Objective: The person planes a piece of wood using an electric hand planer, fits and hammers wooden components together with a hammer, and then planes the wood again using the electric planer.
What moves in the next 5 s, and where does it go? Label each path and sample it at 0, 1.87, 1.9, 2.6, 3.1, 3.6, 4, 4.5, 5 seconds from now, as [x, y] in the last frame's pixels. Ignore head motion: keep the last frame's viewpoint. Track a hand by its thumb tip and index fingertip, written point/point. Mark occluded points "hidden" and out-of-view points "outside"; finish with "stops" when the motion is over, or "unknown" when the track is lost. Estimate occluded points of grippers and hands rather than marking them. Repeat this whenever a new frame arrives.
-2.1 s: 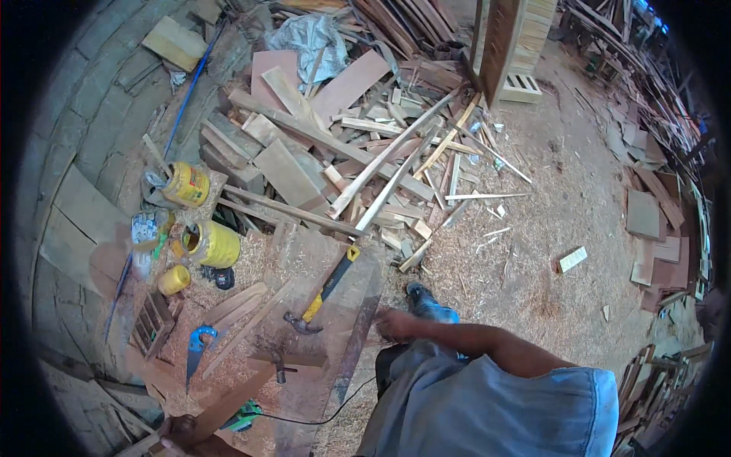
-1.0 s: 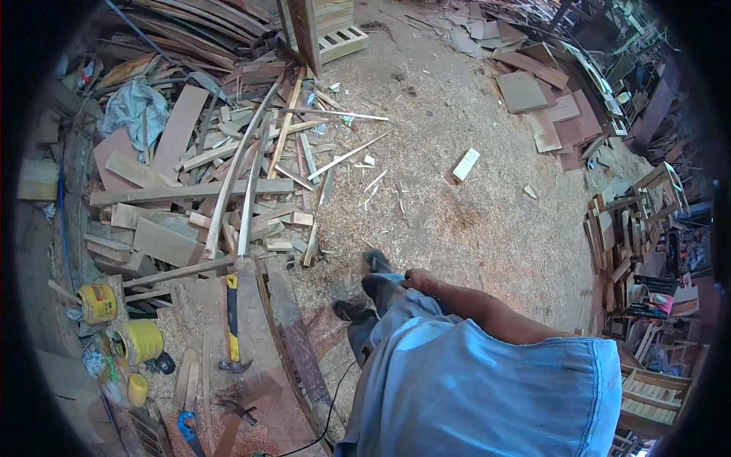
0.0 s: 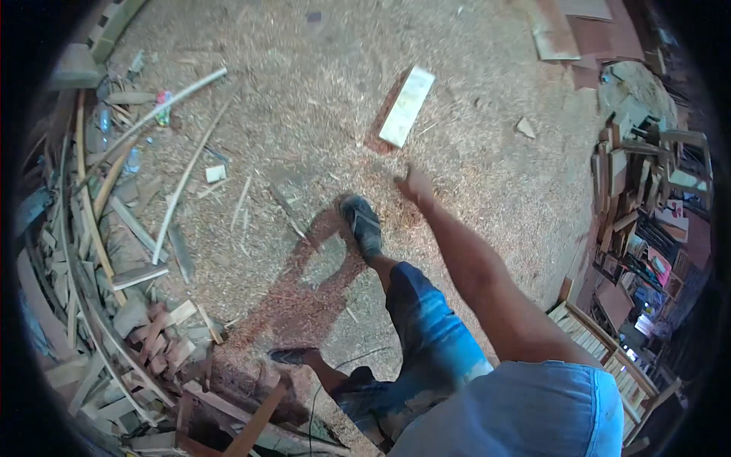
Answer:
long wooden handle: [251, 431] outside outside outside outside outside outside outside outside
dark metal hammer head: [286, 383] outside outside outside outside outside outside stops
pale wooden block: [407, 107] outside outside outside outside outside stops
left hand: outside/[182, 451] outside outside outside unknown
right hand: [395, 176]/[407, 164] outside/[246, 456] outside outside outside outside outside [224, 455]/[205, 455] [212, 436]/[194, 438]

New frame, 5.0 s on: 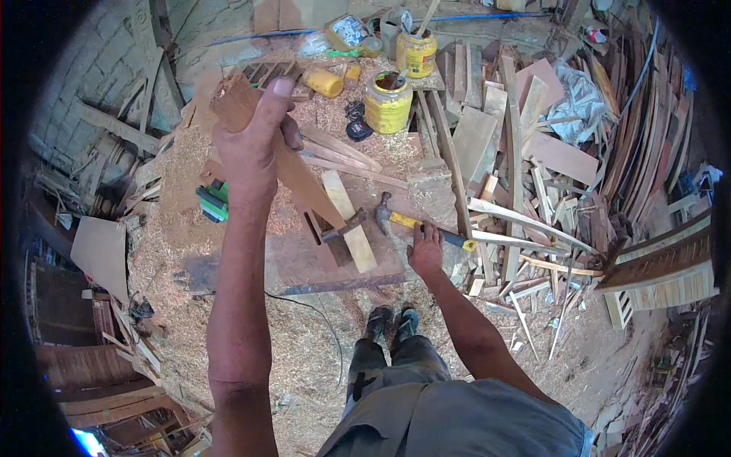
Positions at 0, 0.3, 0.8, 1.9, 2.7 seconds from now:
long wooden handle: [289, 168] [269, 140] [273, 184] [286, 182] [308, 200]
dark metal hammer head: [344, 226] [332, 229] [319, 249] [320, 250] [316, 261]
yellow and black claw hammer: [424, 228] [424, 228] [422, 226] [415, 250] hidden
left hand: [286, 82]/[284, 97] [249, 64]/[256, 70] [264, 97]/[242, 102] [294, 93]/[284, 104] [339, 101]/[329, 99]
right hand: [410, 247]/[419, 222] [410, 252]/[419, 222] [412, 252]/[420, 222] [423, 267]/[433, 265] unknown

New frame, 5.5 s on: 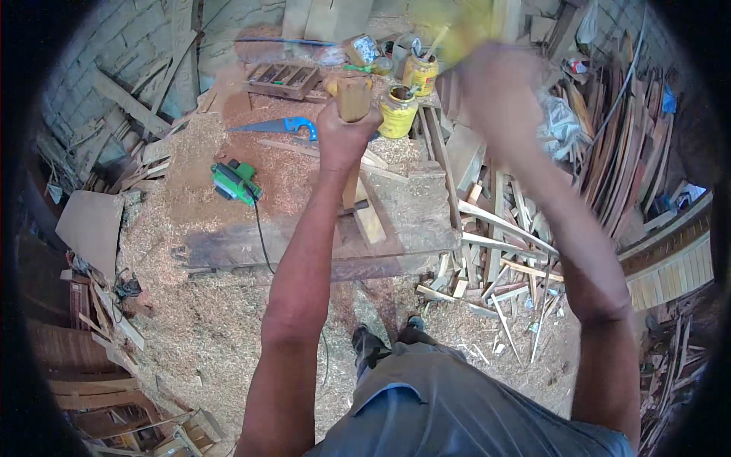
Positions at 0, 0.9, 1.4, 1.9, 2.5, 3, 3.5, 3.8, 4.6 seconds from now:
long wooden handle: [352, 171] [356, 163] [353, 156] [352, 163] [254, 198] [264, 209] [272, 216] [278, 222] [313, 247]
dark metal hammer head: [352, 208] [360, 209] [358, 208] [359, 209] [355, 221] [376, 231] [385, 239] [392, 244] [403, 261]
yellow and black claw hammer: [463, 46] [512, 36] [544, 33] [573, 52] [414, 216] [423, 228] stops
left hand: [376, 109]/[369, 108] [375, 119]/[368, 115] [374, 108]/[367, 104] [368, 103]/[362, 106] [168, 129]/[177, 133] [176, 146]/[181, 158] [173, 166]/[186, 176] [180, 186]/[195, 184] [241, 217]/[251, 220]

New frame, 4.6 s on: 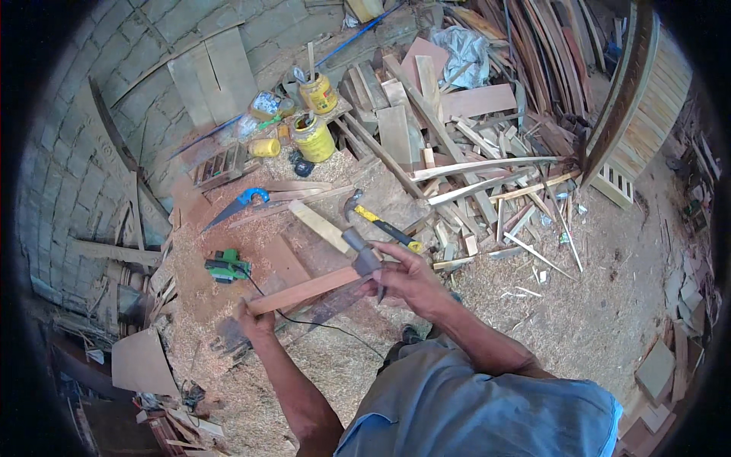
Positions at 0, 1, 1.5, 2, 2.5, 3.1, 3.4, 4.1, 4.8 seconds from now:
long wooden handle: [304, 291] [263, 232] [265, 263] [273, 250] [300, 241] [283, 237] stops
dark metal hammer head: [365, 262] [424, 213] [432, 204] [425, 201] [411, 210] [367, 234] [355, 236] [351, 233] [399, 184]
yellow and black claw hammer: [382, 225] [382, 225] [382, 225] [382, 225] [382, 225] [382, 225] [382, 225] [386, 234] [436, 216]
left hand: [236, 298]/[245, 297] [155, 233]/[175, 219] [178, 285]/[193, 257] [194, 298]/[209, 271] [264, 280]/[277, 270] [311, 269]/[314, 274] [357, 250]/[349, 239] [352, 240]/[346, 233] [398, 189]/[391, 182]
right hand: [377, 275]/[368, 247] [420, 192]/[421, 211] [428, 176]/[420, 199] [425, 174]/[412, 196] [418, 205]/[406, 203] [366, 236]/[369, 233] [350, 233]/[354, 234] [389, 246]/[390, 229] [435, 229]/[445, 235]

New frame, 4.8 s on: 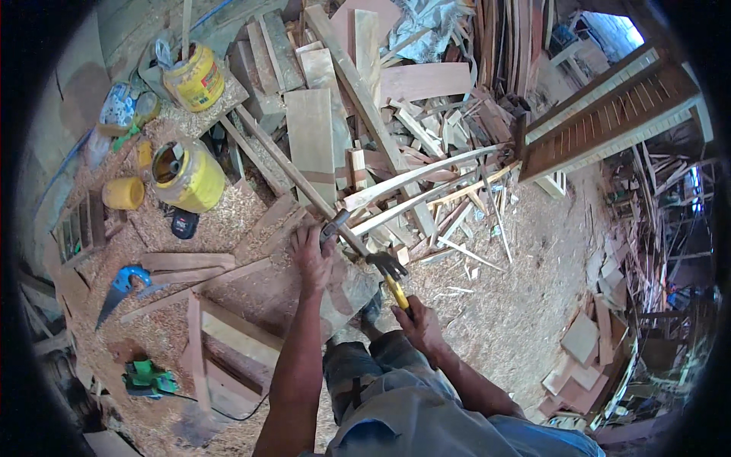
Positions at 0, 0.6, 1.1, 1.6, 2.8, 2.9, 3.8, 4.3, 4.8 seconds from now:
dark metal hammer head: [331, 228] [336, 225] [342, 225] [338, 229] [296, 261] [299, 275] [302, 289] [321, 279] [336, 283]
yellow and black claw hammer: [397, 292] [438, 268] [447, 274] [372, 263] [362, 299] [364, 299] [376, 298] stops
left hand: [332, 237]/[320, 226] [335, 239]/[320, 228] [338, 242]/[325, 228] [339, 241]/[326, 231] [284, 264]/[300, 261] [285, 284]/[301, 278] [293, 306]/[287, 293] [88, 252]/[84, 246] [82, 234]/[80, 234]
right hand: [397, 309]/[407, 311] [409, 275]/[404, 271] [406, 277]/[396, 263] [365, 265]/[369, 270] [340, 288]/[344, 276] [311, 281]/[312, 288] [301, 278]/[291, 289] [314, 270]/[320, 274] [329, 286]/[333, 278]

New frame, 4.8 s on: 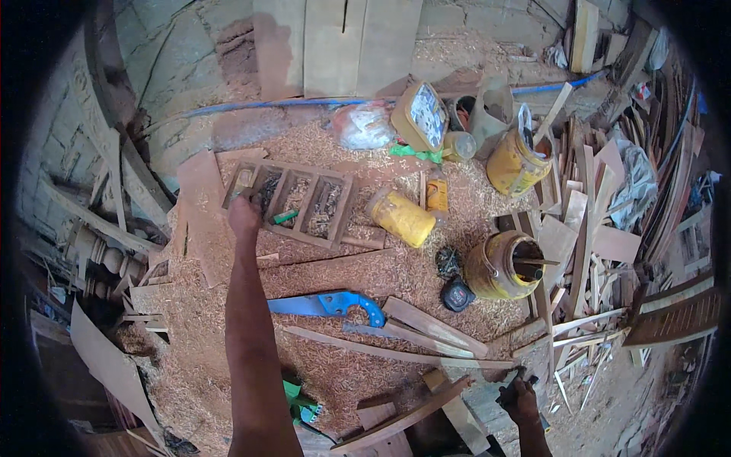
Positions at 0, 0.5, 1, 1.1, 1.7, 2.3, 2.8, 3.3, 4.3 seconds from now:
wooden compartment nail tray: [290, 202] [290, 202] [290, 202] [290, 202] [290, 202] [290, 202] [290, 202] [290, 202] [275, 200]
left hand: [258, 195]/[252, 192] [270, 233]/[273, 237] [364, 338]/[360, 334] [351, 338]/[351, 334] [269, 201]/[264, 196] [256, 200]/[251, 193] [268, 187]/[262, 184] [250, 189]/[246, 188] [252, 202]/[258, 207]
right hand: [506, 386]/[511, 381] [519, 379]/[512, 379] [506, 385]/[507, 378] [502, 384]/[503, 377] [510, 389]/[509, 375] [513, 387]/[512, 373] [513, 389]/[514, 372] [513, 390]/[513, 374] [513, 383]/[512, 371]

